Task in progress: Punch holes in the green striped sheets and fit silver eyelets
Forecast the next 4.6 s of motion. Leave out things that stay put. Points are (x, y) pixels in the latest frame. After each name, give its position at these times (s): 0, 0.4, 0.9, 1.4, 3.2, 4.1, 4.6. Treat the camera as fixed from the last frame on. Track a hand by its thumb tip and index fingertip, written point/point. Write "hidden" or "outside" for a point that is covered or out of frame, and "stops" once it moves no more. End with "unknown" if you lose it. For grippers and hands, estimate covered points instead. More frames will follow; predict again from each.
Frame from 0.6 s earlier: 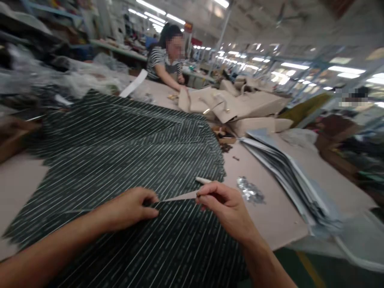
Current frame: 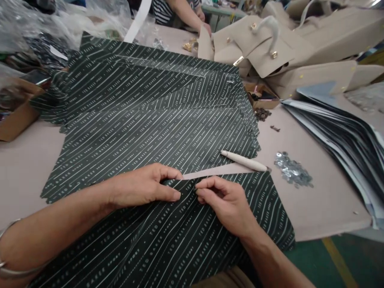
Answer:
green striped sheet with white strip: (174, 236) (174, 239) (173, 241) (180, 234) hidden (197, 221) (181, 235)
silver eyelet washer: hidden hidden hidden hidden (294, 184) (299, 177) (188, 193)
right hand: (199, 190)/(195, 191) (195, 191)/(191, 194) (194, 191)/(190, 194) (195, 195)/(189, 190) (297, 192)/(290, 188) (301, 179)/(293, 187) (193, 192)/(194, 199)

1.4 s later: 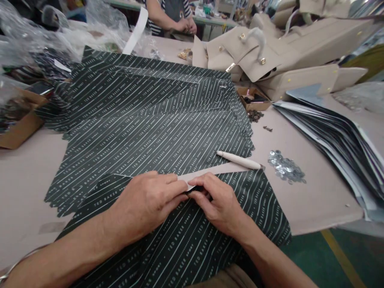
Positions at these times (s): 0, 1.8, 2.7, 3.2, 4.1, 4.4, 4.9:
cream-wrapped hand punch tool: (239, 160) (239, 160) (239, 160) (239, 160) (239, 160) (234, 158) (218, 184)
green striped sheet with white strip: (180, 232) hidden (198, 222) (177, 234) (179, 237) (182, 234) (173, 244)
silver eyelet washer: hidden (286, 179) (289, 172) (187, 192) (187, 189) (188, 192) (188, 192)
right hand: (193, 193)/(187, 188) (289, 187)/(282, 183) (290, 174)/(284, 182) (191, 191)/(192, 198) (189, 183)/(185, 182) (225, 157)/(226, 149) (244, 156)/(243, 158)

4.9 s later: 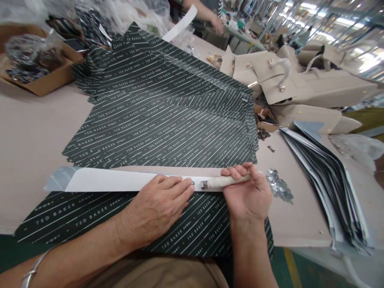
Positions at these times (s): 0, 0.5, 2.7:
cream-wrapped hand punch tool: (225, 182) (219, 182) (191, 181)
green striped sheet with white strip: (174, 224) (170, 210) (162, 214)
left hand: (187, 199)/(195, 190) (186, 198)/(194, 188) (179, 192)/(192, 190)
right hand: (256, 163)/(254, 165) (246, 158)/(239, 168) (163, 167)/(161, 183)

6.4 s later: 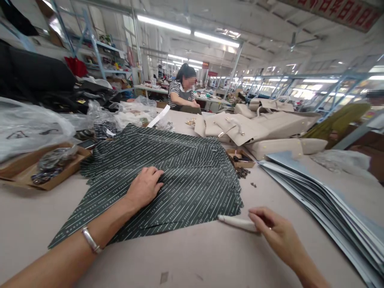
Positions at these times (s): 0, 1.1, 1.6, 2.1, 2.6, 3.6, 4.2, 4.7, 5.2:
cream-wrapped hand punch tool: (240, 223) (236, 190) (233, 185) (236, 228) stops
green striped sheet with white strip: (156, 196) (158, 198) (162, 197) (164, 199) (164, 198) (157, 209) (165, 247) outside outside
small dark metal fastener: hidden hidden hidden hidden hidden hidden (261, 217) (229, 238) (189, 264)
left hand: (160, 183)/(163, 175) (157, 185)/(168, 173) (158, 183)/(165, 171) (158, 184)/(166, 172) (158, 185)/(166, 172) (151, 182)/(150, 183) unknown
right hand: (250, 215)/(248, 216) (246, 196)/(243, 199) (234, 184)/(231, 187) (213, 169)/(215, 170) (213, 168)/(212, 170) (221, 179)/(220, 182) (268, 220)/(261, 219) (346, 273)/(352, 271) (189, 263)/(186, 264)

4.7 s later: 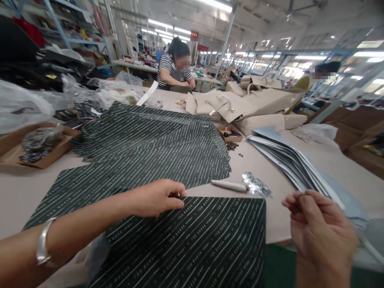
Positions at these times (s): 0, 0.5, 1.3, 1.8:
green striped sheet with white strip: (180, 236) (158, 244) (168, 243) (174, 240)
small dark metal fastener: (219, 190) (186, 209) (185, 210) hidden
left hand: (186, 207)/(182, 207) (175, 213)/(174, 214) (180, 214)/(181, 216) (181, 214)/(179, 220)
right hand: (297, 194)/(301, 194) (188, 209)/(185, 211) (189, 212)/(183, 215) (192, 215)/(187, 217)

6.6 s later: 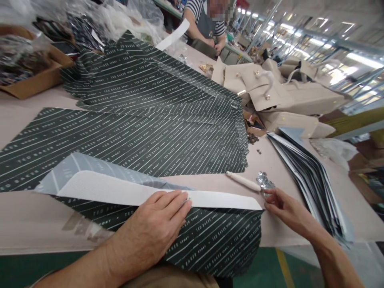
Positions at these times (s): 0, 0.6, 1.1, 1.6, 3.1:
cream-wrapped hand punch tool: (244, 182) (244, 182) (244, 182) (244, 182) (210, 193)
green striped sheet with white strip: (174, 224) (172, 220) (168, 216) (167, 216) (160, 213)
silver eyelet washer: (263, 193) (269, 193) (191, 192) (188, 193) hidden
right hand: (267, 202)/(263, 194) (269, 198)/(270, 191) (193, 197)/(190, 189) (196, 193)/(188, 192) (232, 170)/(232, 195)

